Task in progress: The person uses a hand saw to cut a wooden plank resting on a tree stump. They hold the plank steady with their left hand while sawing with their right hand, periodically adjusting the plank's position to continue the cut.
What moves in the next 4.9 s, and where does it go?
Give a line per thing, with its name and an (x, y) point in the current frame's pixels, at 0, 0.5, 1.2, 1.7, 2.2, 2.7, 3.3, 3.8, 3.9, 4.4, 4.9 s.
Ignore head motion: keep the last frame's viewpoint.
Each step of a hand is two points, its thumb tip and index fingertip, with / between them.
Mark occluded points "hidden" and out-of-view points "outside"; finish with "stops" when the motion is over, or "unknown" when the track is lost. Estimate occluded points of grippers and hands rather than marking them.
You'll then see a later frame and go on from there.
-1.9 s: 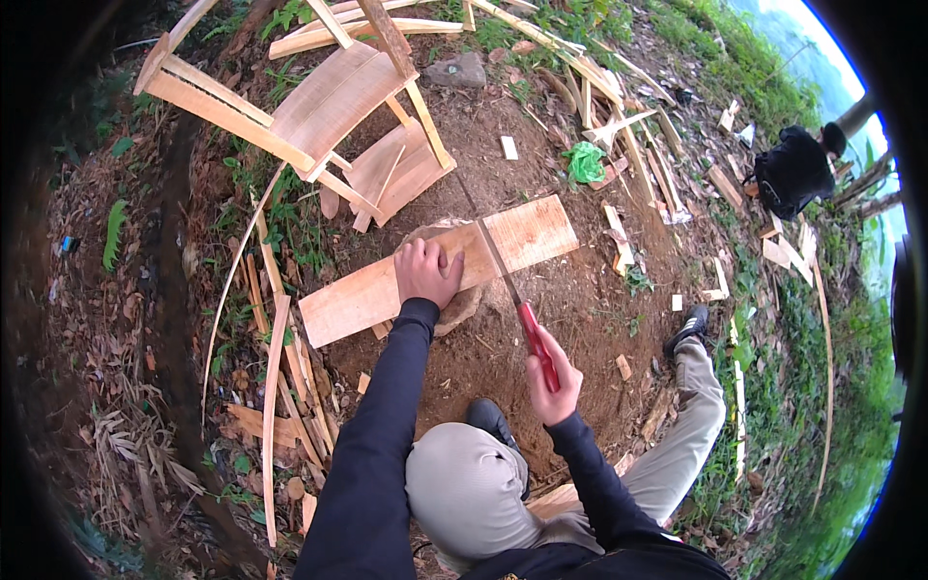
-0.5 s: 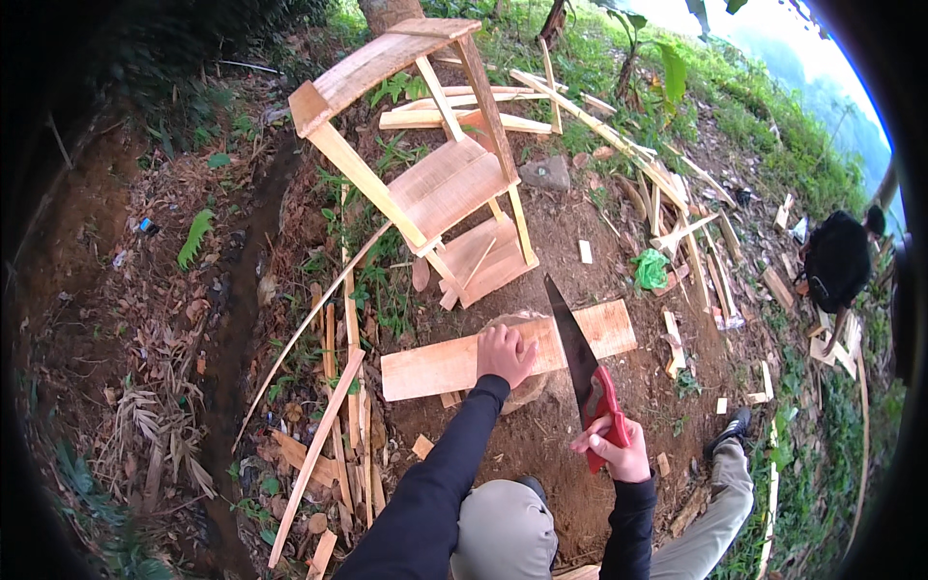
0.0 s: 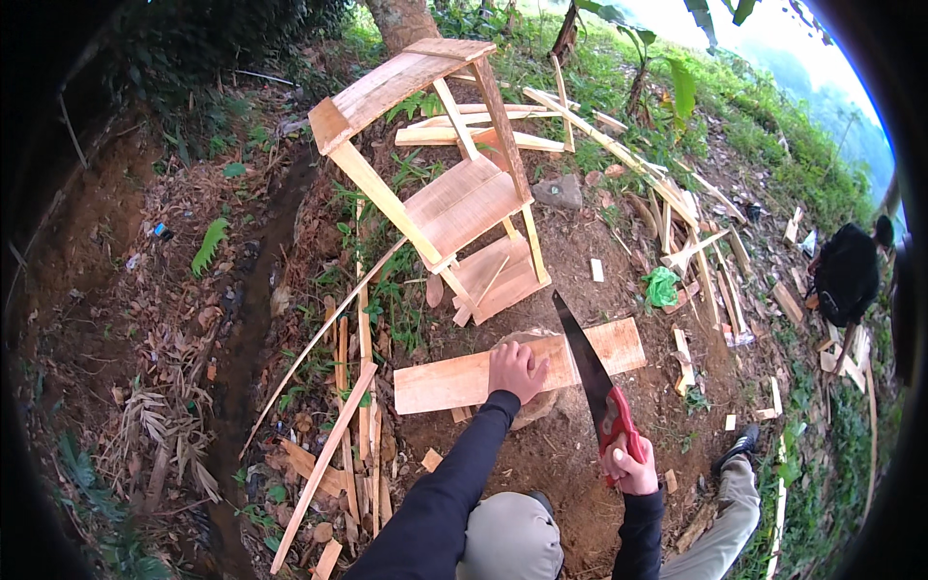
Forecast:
hand saw with red handle: (597, 389) (605, 386) (598, 386) (584, 390) (578, 387) (585, 414) (575, 377) (586, 400) (588, 409) (579, 381) (581, 397)
right hand: (616, 450)/(627, 458) (644, 430)/(643, 444) (608, 451)/(617, 459) (582, 455)/(591, 471) (573, 455)/(581, 467) (577, 478)/(584, 489) (574, 449)/(586, 459) (586, 470)/(595, 483) (584, 474)/(593, 487) (574, 447)/(583, 461) (576, 461)/(585, 471)

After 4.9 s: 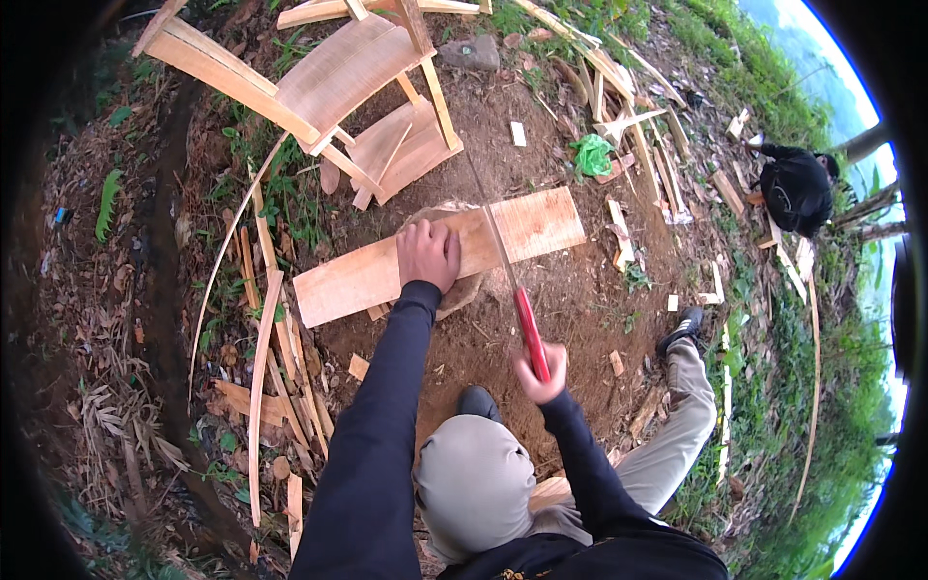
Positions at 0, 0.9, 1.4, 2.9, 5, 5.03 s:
hand saw with red handle: (513, 280) (520, 291) (510, 260) (517, 288) (508, 258) (509, 255)
right hand: (515, 356)/(527, 367) (523, 369)/(538, 382) (516, 345)/(532, 360) (520, 372)/(533, 385) (515, 343)/(530, 354) (515, 341)/(529, 353)

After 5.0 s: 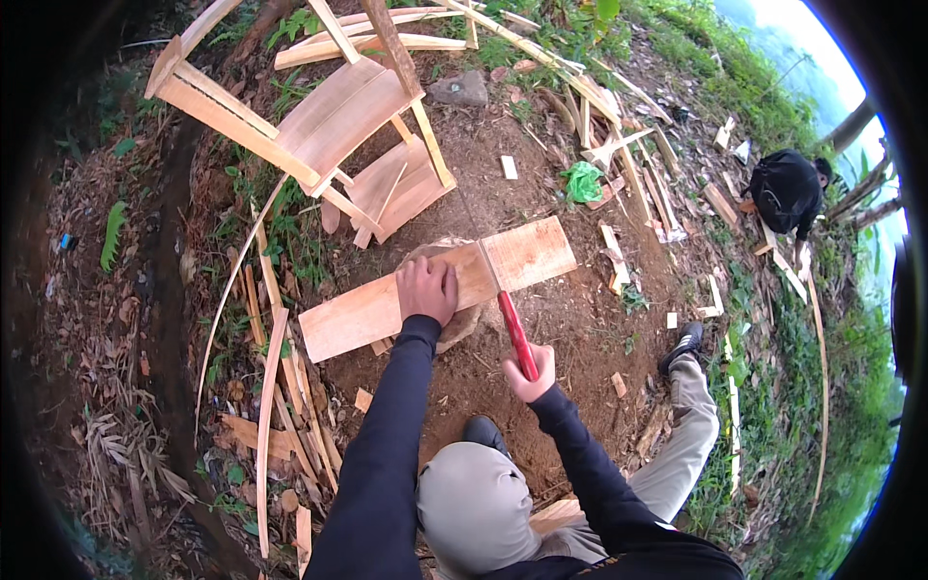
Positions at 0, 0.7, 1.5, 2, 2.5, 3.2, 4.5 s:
hand saw with red handle: (500, 287) (507, 303) (514, 324) (502, 289) (505, 293) (501, 311) (506, 310)
right hand: (511, 368)/(525, 379) (520, 384)/(532, 395) (523, 398)/(537, 413) (515, 364)/(527, 379) (517, 368)/(529, 381) (513, 390)/(527, 399) (521, 384)/(533, 400)

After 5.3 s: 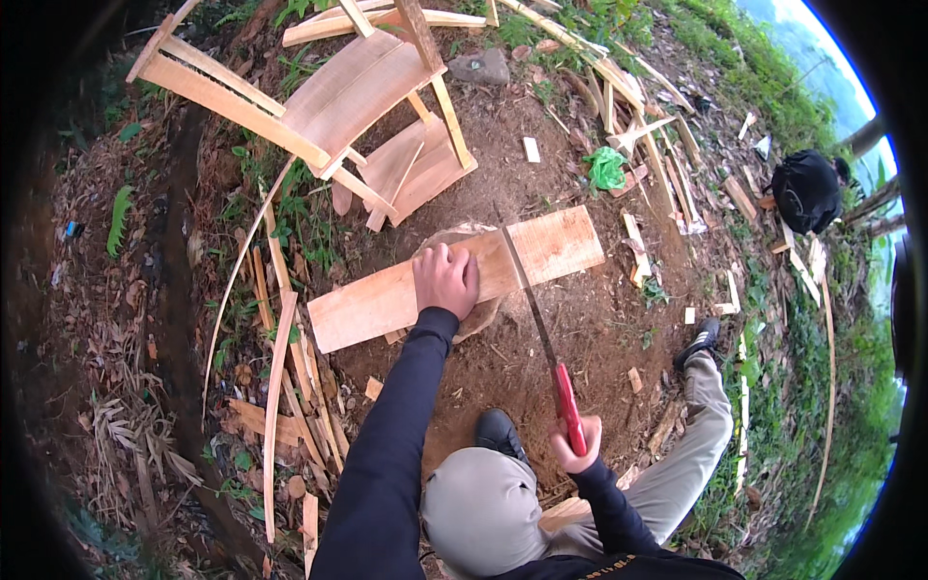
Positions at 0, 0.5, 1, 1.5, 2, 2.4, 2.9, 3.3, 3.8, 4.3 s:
hand saw with red handle: (547, 345) (541, 329) (529, 295) (527, 269) (524, 270) (526, 278) (517, 270) (520, 275) (526, 280) (522, 286)
right hand: (548, 418)/(566, 432) (543, 410)/(555, 422) (539, 380)/(555, 395) (535, 346)/(548, 363) (531, 346)/(545, 364) (536, 357)/(550, 371) (529, 347)/(537, 353) (527, 341)/(530, 357) (539, 345)/(534, 355) (541, 345)/(540, 363)

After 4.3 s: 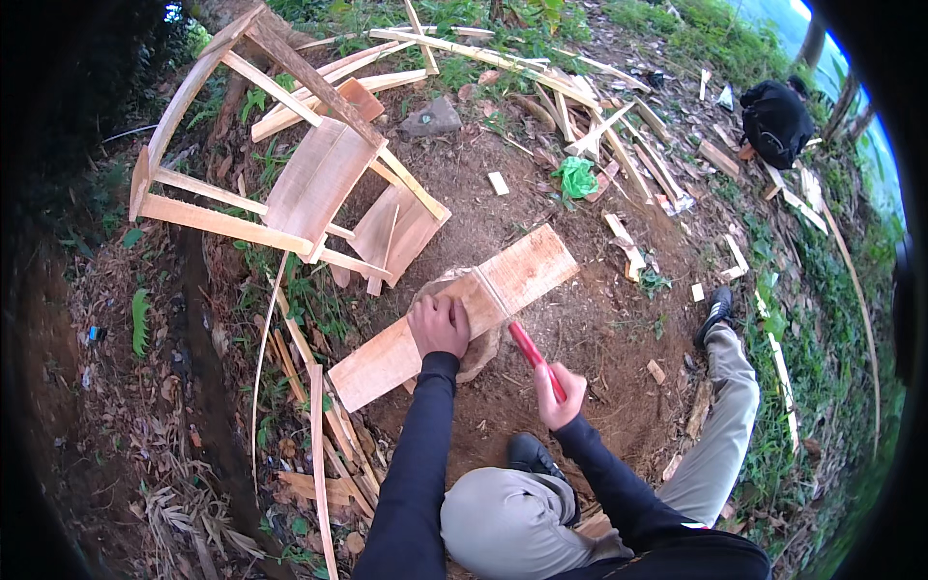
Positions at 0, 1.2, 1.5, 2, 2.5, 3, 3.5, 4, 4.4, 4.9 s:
hand saw with red handle: (509, 318) (519, 318) (522, 323) (528, 331) (546, 356) (531, 330) (522, 316) (534, 344) (525, 333) (550, 366)
right hand: (539, 366)/(543, 383) (560, 371)/(554, 389) (555, 371)/(554, 392) (564, 380)/(566, 403) (575, 397)/(576, 420) (564, 375)/(566, 398) (552, 356)/(554, 378) (567, 386)/(568, 411) (560, 374)/(562, 400) (580, 405)/(581, 429)

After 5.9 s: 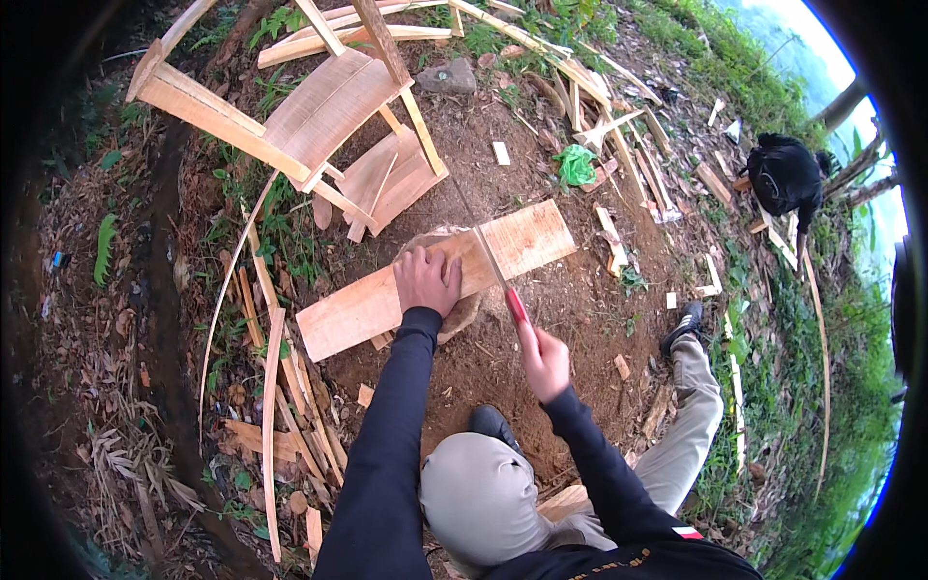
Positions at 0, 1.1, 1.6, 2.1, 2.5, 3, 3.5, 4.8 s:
hand saw with red handle: (503, 283) (538, 354) (524, 316) (512, 287) (512, 292) (514, 297) (525, 326) (530, 335)
right hand: (528, 334)/(528, 356) (559, 393)/(553, 418) (553, 362)/(548, 388) (540, 339)/(538, 365) (543, 343)/(539, 371) (549, 347)/(546, 377) (564, 372)/(556, 400) (560, 379)/(552, 407)

